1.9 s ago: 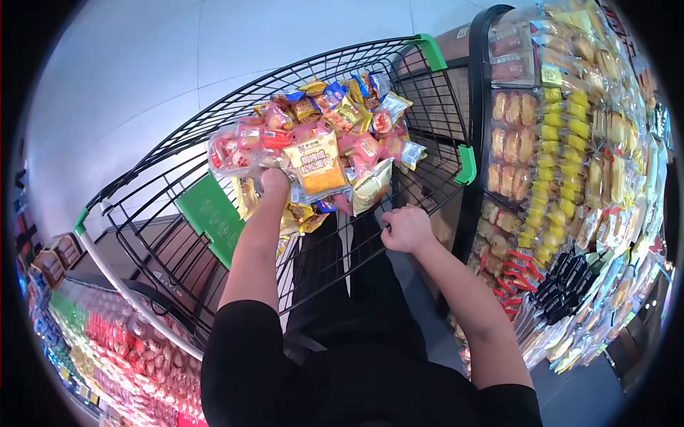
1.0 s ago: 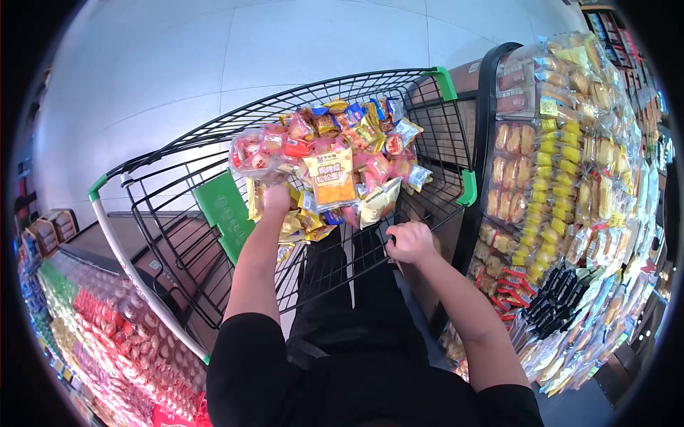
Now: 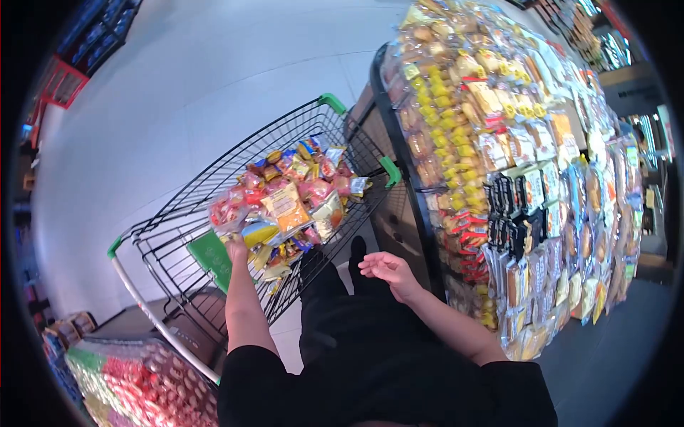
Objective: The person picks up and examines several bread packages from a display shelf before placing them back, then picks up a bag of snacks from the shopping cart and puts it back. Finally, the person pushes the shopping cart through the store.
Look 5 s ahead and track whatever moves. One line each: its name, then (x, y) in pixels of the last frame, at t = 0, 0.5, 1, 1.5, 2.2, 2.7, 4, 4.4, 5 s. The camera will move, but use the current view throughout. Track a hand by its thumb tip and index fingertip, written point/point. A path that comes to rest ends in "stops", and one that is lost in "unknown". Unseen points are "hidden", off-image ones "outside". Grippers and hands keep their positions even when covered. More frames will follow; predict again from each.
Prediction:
black wire shopping cart with green trim: (267, 219) (267, 219) (267, 219) (267, 219) (267, 219) (267, 219) (267, 219) (263, 242) (257, 222)
yellow and blue bread package: (258, 232) (261, 227) (414, 253) (518, 293) (590, 328) (573, 304) hidden hidden hidden
left hand: (241, 235)/(238, 242) (247, 233)/(244, 235) (360, 269)/(372, 277) (504, 286)/(494, 313) (493, 317)/(474, 315) (473, 284)/(471, 303) (339, 307)/(349, 312) (265, 277)/(271, 281) (261, 238)/(262, 233)
right hand: (374, 268)/(367, 258) (385, 285)/(377, 274) (456, 305)/(451, 244) (547, 329)/(540, 283) (591, 336)/(588, 339) (577, 315)/(575, 311) (385, 256)/(382, 238) (342, 242)/(346, 236) (339, 240)/(340, 233)

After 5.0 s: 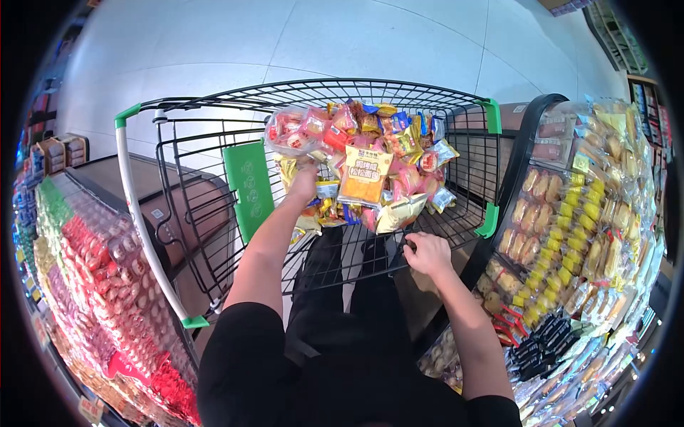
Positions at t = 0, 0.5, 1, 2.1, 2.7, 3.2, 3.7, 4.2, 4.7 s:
orange toast bread package: (363, 176) (363, 176) (363, 176) (398, 219) (532, 380) (507, 425) (619, 325) (622, 299) (619, 306)
left hand: (313, 176)/(317, 170) (332, 182)/(328, 176) (322, 227)/(323, 224) (381, 253)/(384, 232) (493, 405)/(507, 380) outside/(486, 414) outside (418, 418)/(434, 403) (387, 367)/(397, 353)
right hand: (407, 248)/(411, 239) (410, 242)/(413, 232) (413, 243)/(417, 235) (428, 237)/(417, 226) (513, 403)/(529, 381) (527, 426)/(525, 413) (608, 337)/(609, 325) (610, 311)/(611, 299) (616, 361)/(621, 339)

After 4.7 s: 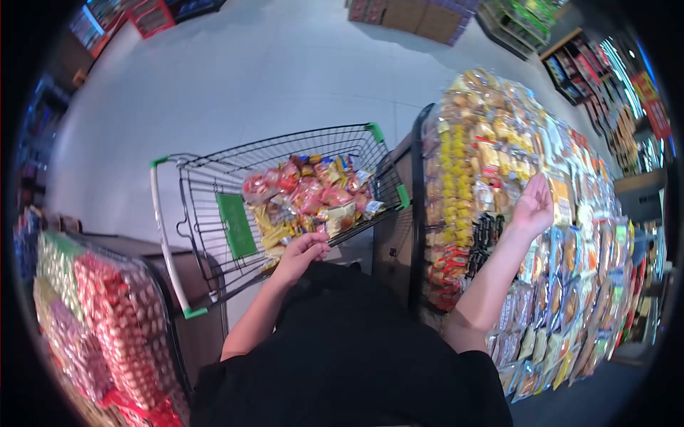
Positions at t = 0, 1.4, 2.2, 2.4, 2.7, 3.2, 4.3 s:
small white snack packet: hidden hidden (291, 184) (306, 185) (339, 195) (474, 161) hidden
left hand: (321, 245)/(327, 239) (277, 213)/(277, 214) (277, 181)/(281, 180) (292, 182)/(293, 189) (322, 195)/(321, 201) (354, 214)/(359, 213) (309, 244)/(306, 241)
right hand: (548, 191)/(545, 182) (344, 216)/(346, 215) (345, 219)/(349, 216) (337, 199)/(341, 191) (336, 209)/(349, 189) (463, 171)/(480, 170) (372, 212)/(375, 201)

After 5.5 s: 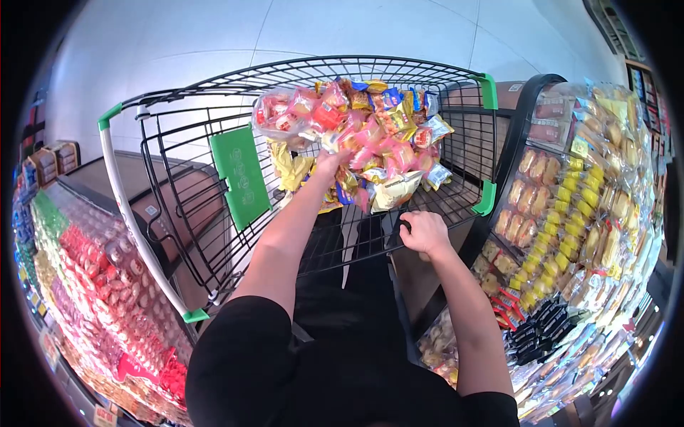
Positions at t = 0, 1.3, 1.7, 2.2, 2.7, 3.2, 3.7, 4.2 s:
black wire shopping cart with green trim: (315, 158) (315, 158) (315, 158) (319, 116) (337, 72) (312, 52) (299, 18) outside
cream bun package with orange picture: hidden (400, 276) (434, 301) (553, 334) (597, 326) (580, 317) (624, 233) (641, 102)
left hand: (349, 146)/(345, 148) (403, 305)/(399, 321) (443, 376)/(430, 372) (413, 238)/(423, 218) (427, 181)/(437, 165) (412, 131)/(402, 116) (359, 70)/(345, 71) (401, 4)/(392, 5)
right hand: (405, 228)/(406, 221) (370, 318)/(398, 277) (406, 302)/(412, 262) (539, 360)/(557, 320) (585, 349)/(596, 321) (566, 351)/(572, 322) (622, 277)/(617, 240) (659, 147)/(637, 108)

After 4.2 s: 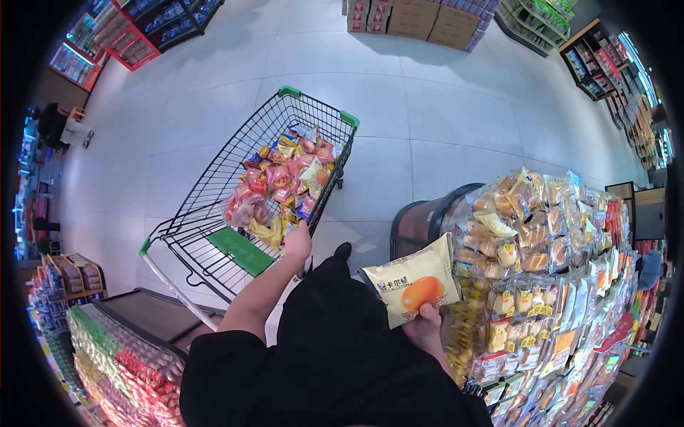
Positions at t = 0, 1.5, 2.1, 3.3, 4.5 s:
black wire shopping cart with green trim: (267, 197) outside outside outside (252, 369)
cream bun package with orange picture: (414, 282) outside outside outside (517, 387)
left hand: (306, 229)/(302, 230) outside outside outside (265, 407)/(262, 405)
right hand: (423, 309)/(416, 283) outside outside outside outside/(498, 422)

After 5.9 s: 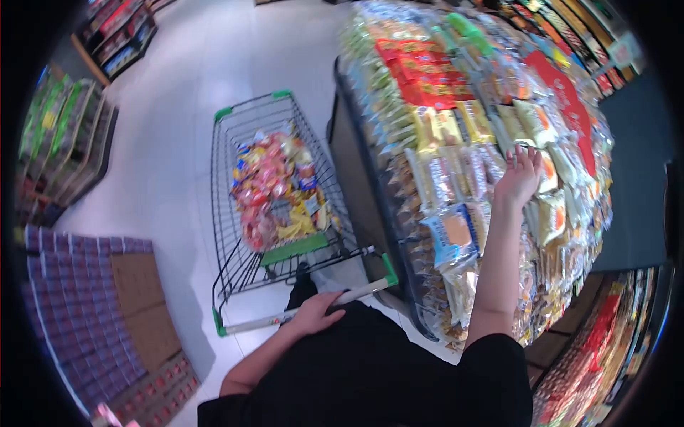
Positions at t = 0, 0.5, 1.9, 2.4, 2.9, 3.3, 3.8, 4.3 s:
black wire shopping cart with green trim: (280, 203) (272, 192) (280, 180) (280, 188) (280, 188) (281, 199) (280, 205) (282, 205)
cream bun package with orange picture: (296, 152) (296, 152) (293, 138) (296, 195) (439, 168) (570, 154) (567, 154) (552, 170)
left hand: (341, 312)/(339, 292) (277, 245)/(276, 250) (292, 145)/(290, 154) (284, 217)/(283, 228) (343, 263)/(343, 262) (326, 302)/(324, 291) (327, 307)/(324, 296) (318, 288)/(315, 279)
right hand: (522, 152)/(532, 147) (324, 244)/(323, 235) (332, 190)/(341, 177) (311, 218)/(315, 180) (425, 199)/(446, 145) (562, 173)/(581, 161) (553, 172)/(569, 158) (424, 185)/(434, 151)

